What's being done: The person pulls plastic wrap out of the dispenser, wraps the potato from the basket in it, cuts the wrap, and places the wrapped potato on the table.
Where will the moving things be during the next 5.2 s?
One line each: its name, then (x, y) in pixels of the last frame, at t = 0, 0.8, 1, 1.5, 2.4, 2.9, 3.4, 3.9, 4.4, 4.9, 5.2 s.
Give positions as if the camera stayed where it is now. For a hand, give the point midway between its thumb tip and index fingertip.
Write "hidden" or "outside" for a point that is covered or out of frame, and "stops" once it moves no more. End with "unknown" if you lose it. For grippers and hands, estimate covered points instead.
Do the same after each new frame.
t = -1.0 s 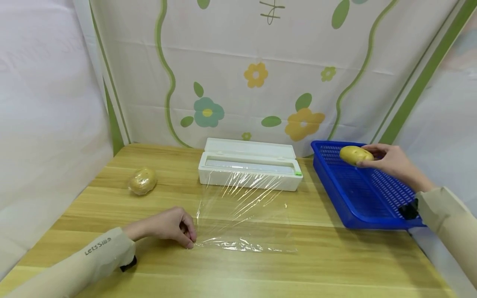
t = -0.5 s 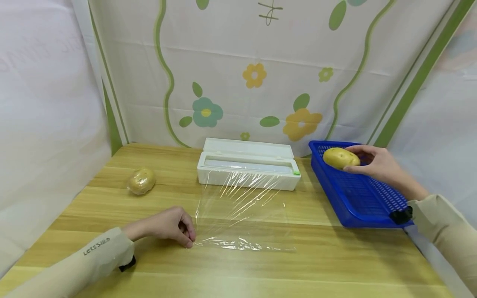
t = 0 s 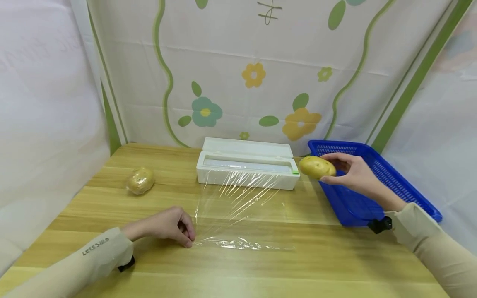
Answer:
yellow potato: (317, 167) (247, 207) (242, 210) (241, 213) stops
left hand: (191, 246) (190, 245) (190, 245) (190, 245) (190, 246) (189, 238) (203, 239) (200, 246) (199, 244) (198, 245) (198, 237)
right hand: (324, 170) (251, 209) (246, 213) (244, 215) (246, 218) (258, 217) (267, 239) (272, 250) (273, 247) (273, 244) (275, 237)

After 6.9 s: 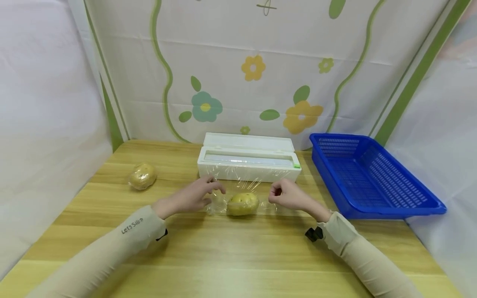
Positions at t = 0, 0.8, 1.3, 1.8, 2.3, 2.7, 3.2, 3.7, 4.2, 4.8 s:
yellow potato: (243, 204) (243, 204) (246, 208) (246, 201) (243, 198) (243, 195) (245, 192) (246, 190) stops
clear plastic wrap sheet: (244, 193) (245, 193) (246, 194) (246, 191) (244, 189) (244, 187) (245, 185) (246, 183) stops
left hand: (216, 198) (233, 203) (242, 211) (240, 202) (238, 197) (237, 189) (239, 190) (243, 192) stops
right hand: (272, 202) (267, 200) (269, 201) (265, 201) (252, 204) (249, 198) (251, 196) stops

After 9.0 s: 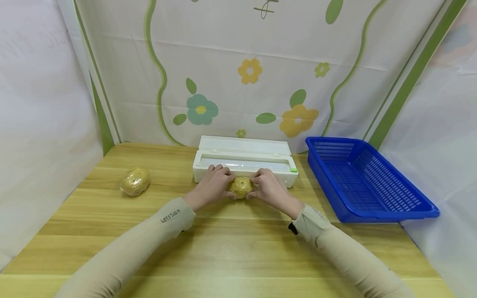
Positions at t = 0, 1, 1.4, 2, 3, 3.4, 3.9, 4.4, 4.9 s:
clear plastic wrap sheet: (241, 183) (241, 181) (243, 183) (246, 187) (250, 188) (274, 185) stops
left hand: (235, 189) (233, 189) (233, 192) (234, 193) (240, 187) (258, 179) (287, 169) (293, 170) (294, 171)
right hand: (248, 190) (248, 192) (249, 193) (249, 195) (293, 170) stops

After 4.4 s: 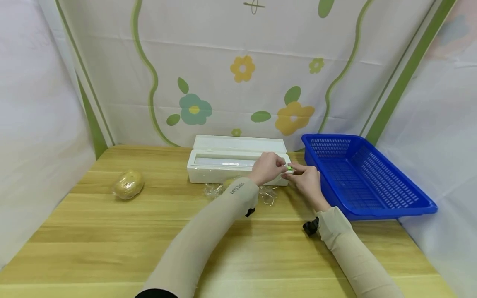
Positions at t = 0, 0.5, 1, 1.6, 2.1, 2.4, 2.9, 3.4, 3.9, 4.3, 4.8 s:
clear plastic wrap sheet: (262, 191) (262, 191) (262, 191) (262, 191) (262, 191) (262, 191) (262, 191) (262, 191) (262, 191) (262, 191) (233, 186)
green slide cutter: (289, 168) (290, 169) (287, 168) (270, 168) (264, 168) (238, 166) (214, 166) (193, 165) stops
left hand: (288, 169) (289, 170) (286, 170) (269, 170) (262, 170) (236, 169) (210, 168) (192, 167) (188, 166) (201, 170) (201, 172)

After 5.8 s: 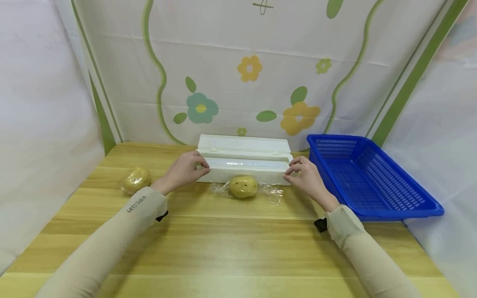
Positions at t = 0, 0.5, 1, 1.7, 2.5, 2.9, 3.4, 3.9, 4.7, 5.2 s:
left hand: (208, 172) (207, 179) (208, 190) (212, 193) (217, 186) (222, 186) (221, 189) (224, 191) stops
right hand: (286, 178) (284, 189) (285, 198) (277, 188) (272, 195) (273, 194) (271, 199) stops

